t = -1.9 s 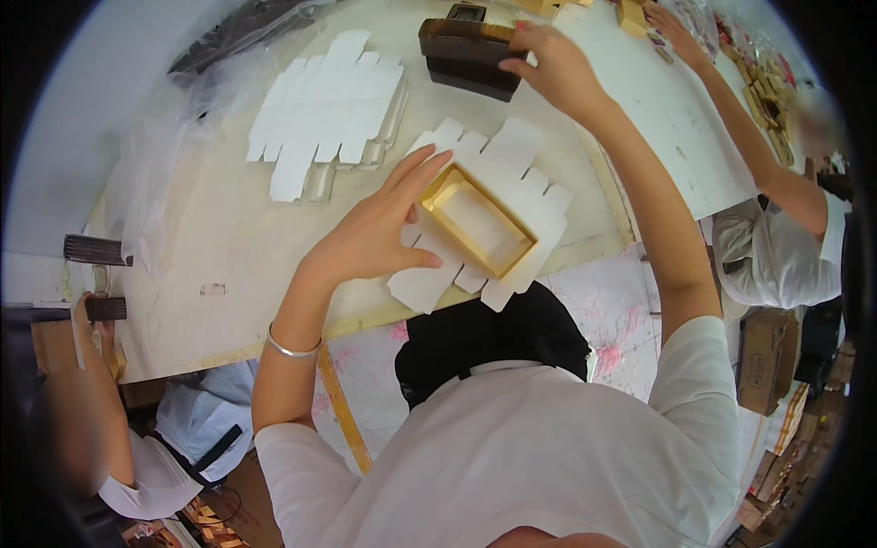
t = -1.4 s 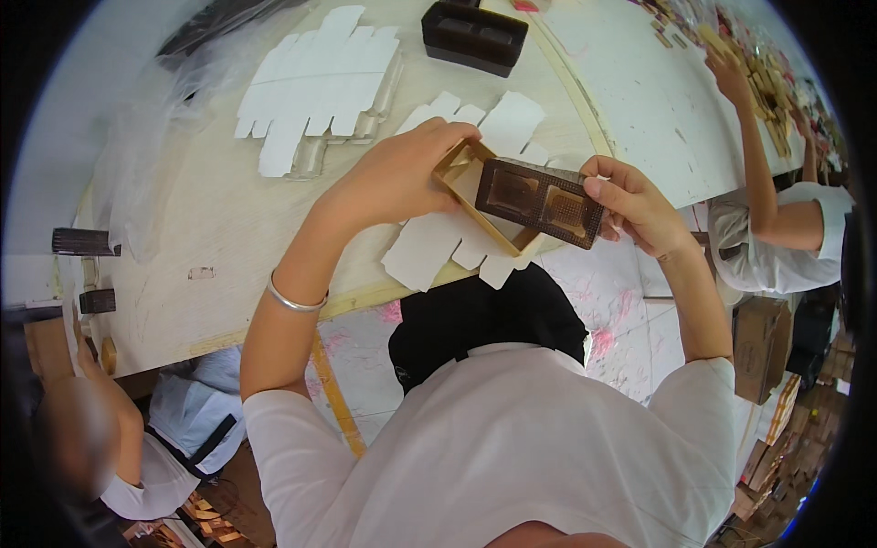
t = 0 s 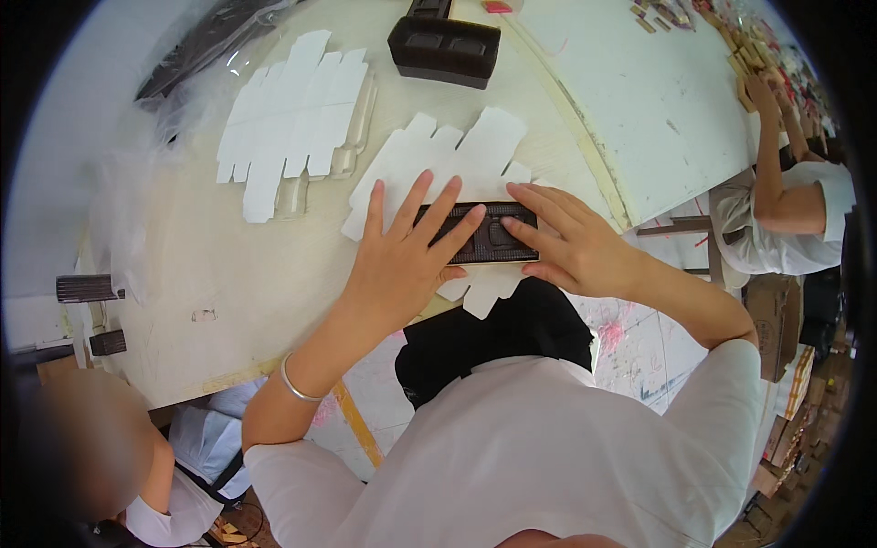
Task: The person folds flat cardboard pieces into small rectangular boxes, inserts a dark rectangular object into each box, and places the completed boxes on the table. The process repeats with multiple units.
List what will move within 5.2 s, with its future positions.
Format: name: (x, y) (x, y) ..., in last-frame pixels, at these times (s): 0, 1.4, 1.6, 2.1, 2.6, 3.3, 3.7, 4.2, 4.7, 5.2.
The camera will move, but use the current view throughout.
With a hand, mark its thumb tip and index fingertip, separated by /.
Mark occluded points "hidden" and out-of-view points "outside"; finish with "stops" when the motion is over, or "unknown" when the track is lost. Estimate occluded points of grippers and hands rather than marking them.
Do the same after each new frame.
gold and white folding cardboard box: (459, 192) (459, 192) (459, 192) (470, 174) (465, 205) (457, 195) (460, 230) (470, 253) (467, 257) (460, 236)
left hand: (457, 273)/(483, 210) (459, 321)/(440, 266) (478, 319)/(457, 259) (490, 292)/(470, 292) (458, 259)/(459, 254) (451, 238)/(439, 236) (461, 285)/(441, 252) (469, 236)/(471, 206) (436, 253)/(440, 218) (418, 261)/(458, 218)
right hand: (529, 271)/(513, 222) (538, 260)/(510, 210) (534, 264)/(519, 223) (558, 246)/(527, 229) (518, 244)/(513, 229) (496, 232)/(492, 228) (491, 350)/(479, 325) (513, 299)/(509, 291) (502, 299)/(491, 296) (498, 292)/(484, 285)

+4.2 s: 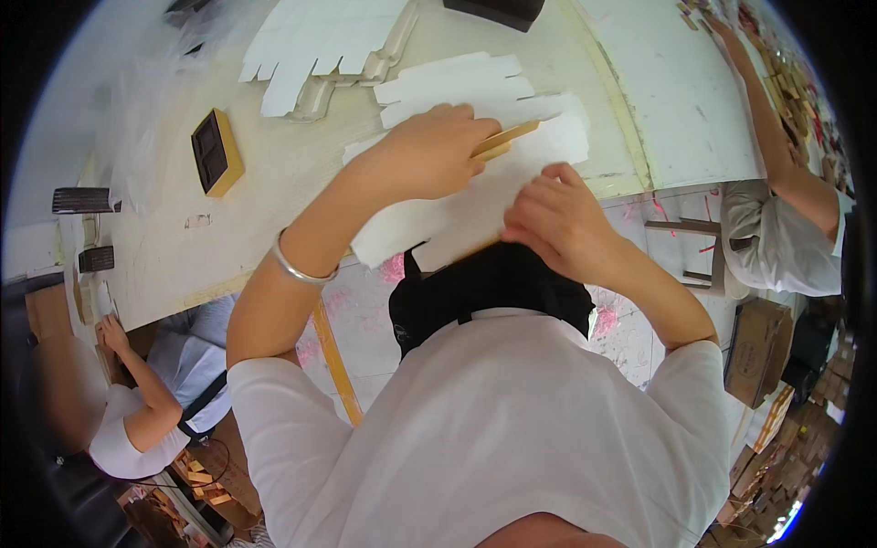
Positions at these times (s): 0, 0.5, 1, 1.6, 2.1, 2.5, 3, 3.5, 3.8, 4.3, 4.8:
gold and white folding cardboard box: (473, 192) (467, 193) (466, 170) (484, 169) (470, 162) (472, 141) (469, 142) (469, 149) (471, 158) (471, 190) (456, 172)
left hand: (474, 165)/(480, 139) (440, 175)/(449, 144) (421, 177)/(467, 138) (467, 238)/(471, 206) (497, 213)/(471, 203) (497, 199)/(460, 164) (479, 202)/(458, 174) (451, 212)/(447, 202) (449, 196)/(454, 185) (451, 260)/(451, 226) (473, 236)/(474, 224)
right hand: (511, 231)/(508, 221) (500, 232)/(489, 226) (497, 222)/(483, 212) (511, 216)/(521, 197) (519, 243)/(488, 201) (484, 197)/(491, 164) (502, 208)/(500, 190) (529, 188)/(507, 168) (504, 216)/(483, 193) (526, 225)/(511, 208) (514, 235)/(486, 206)

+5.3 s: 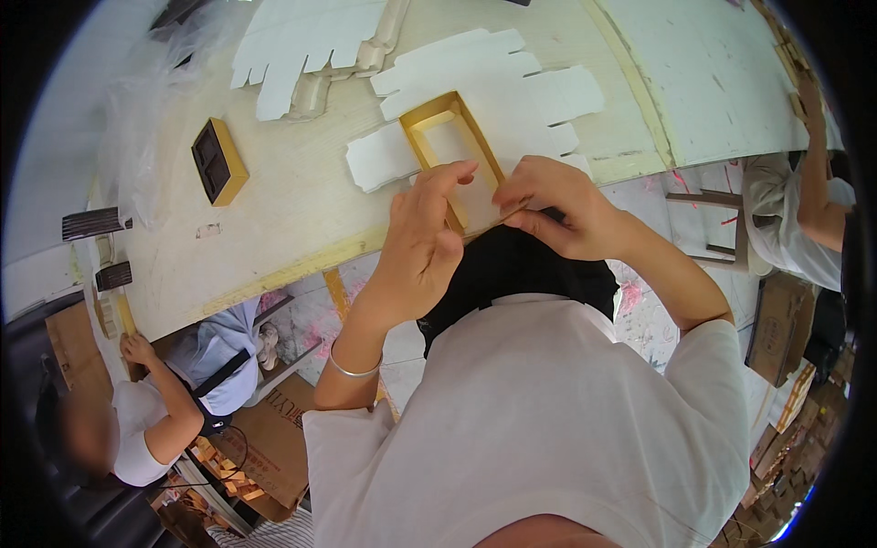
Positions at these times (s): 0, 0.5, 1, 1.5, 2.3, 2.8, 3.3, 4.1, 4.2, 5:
gold and white folding cardboard box: (459, 162) (459, 158) (462, 158) (465, 170) (492, 148) (505, 155) (510, 158) (504, 170) stops
dark brown plastic tray: outside outside outside outside (529, 35) (508, 152) (506, 153) (507, 167) stops
left hand: (486, 230)/(473, 175) (484, 228)/(457, 197) (492, 233)/(473, 223) (433, 201)/(430, 106) (460, 201)/(436, 107) (472, 199)/(463, 110) (468, 202)/(472, 126) (469, 208)/(483, 132) (469, 204)/(491, 135) (486, 203)/(495, 135)
right hand: (513, 224)/(504, 202) (508, 231)/(496, 216) (500, 228)/(498, 222) (551, 162)/(517, 149) (575, 10)/(566, 14) (537, 104)/(571, 119) (555, 126)/(540, 85) (575, 212)/(533, 160) (574, 210)/(531, 160) (553, 203)/(526, 161)

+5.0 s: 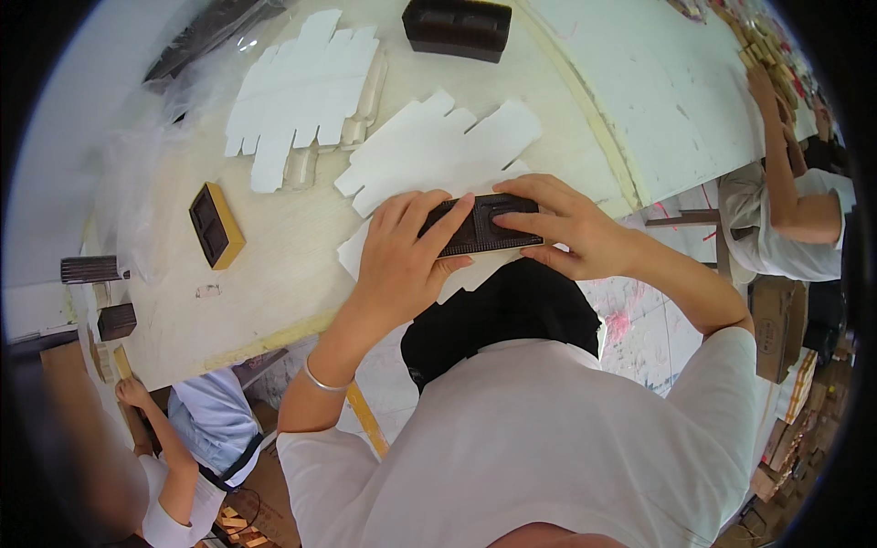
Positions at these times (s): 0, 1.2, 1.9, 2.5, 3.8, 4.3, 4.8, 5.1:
gold and white folding cardboard box: (441, 178) (452, 202) (448, 187) (416, 173) (433, 237) (460, 206) (470, 217) (468, 207)
left hand: (466, 263)/(470, 198) (466, 289)/(453, 270) (446, 247)/(438, 238) (422, 266)/(414, 212) (427, 221)/(443, 204) (423, 233)/(456, 189) (468, 293)/(466, 249) (490, 263)/(469, 252)
right hand: (529, 256)/(500, 220) (532, 253)/(521, 236) (488, 240)/(485, 228) (462, 270)/(464, 248) (453, 270)/(453, 264) (503, 232)/(487, 221) (510, 264)/(513, 251) (503, 276)/(495, 250)

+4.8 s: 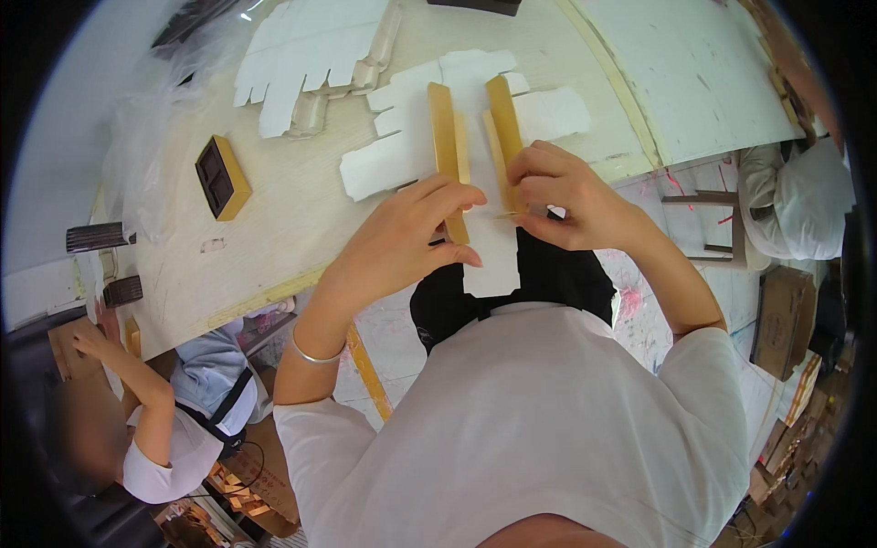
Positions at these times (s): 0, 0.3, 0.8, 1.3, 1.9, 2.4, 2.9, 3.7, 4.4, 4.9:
gold and white folding cardboard box: (480, 171) (479, 160) (474, 142) (474, 140) (472, 139) (481, 147) (485, 167) (463, 149) (461, 140) (465, 147)
left hand: (476, 250)/(474, 204) (500, 220)/(478, 207) (498, 232)/(473, 188) (486, 213)/(466, 179) (500, 209)/(478, 198) (471, 219)/(463, 206) (426, 188)/(437, 171) (493, 213)/(484, 204) (483, 191)/(465, 170) (449, 168)/(413, 107)
right hand: (520, 221)/(524, 208) (513, 234)/(504, 205) (509, 211)/(507, 202) (507, 211)/(506, 186) (508, 214)/(507, 200) (519, 201)/(509, 191) (564, 157)/(533, 128) (536, 214)/(506, 185) (506, 202)/(492, 186) (547, 184)/(531, 181)

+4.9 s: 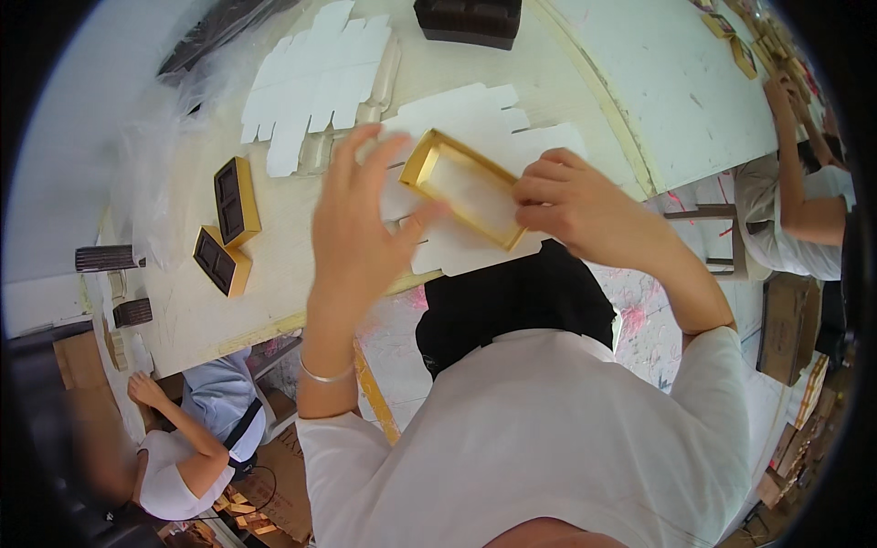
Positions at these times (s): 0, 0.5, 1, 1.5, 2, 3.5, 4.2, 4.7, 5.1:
gold and white folding cardboard box: (466, 189) (488, 178) (494, 157) (495, 156) (502, 164) outside hidden hidden hidden
dark brown plastic tray: (467, 18) (467, 18) (469, 16) (539, 85) (502, 156) outside hidden hidden hidden
left hand: (451, 212)/(416, 153) (457, 208)/(448, 133) (473, 209)/(443, 122) (463, 201)/(446, 113) (466, 212)/(466, 132) (245, 486)/(405, 329) (495, 337)/(478, 271) (472, 257)/(468, 236) (464, 233)/(462, 216)
right hand: (546, 223)/(529, 221) (535, 224)/(535, 202) (520, 36)/(511, 24) (584, 62)/(563, 55) (555, 157)/(533, 107) (606, 22)/outside (548, 251)/(525, 214) (552, 225)/(532, 198) (550, 197)/(545, 179)

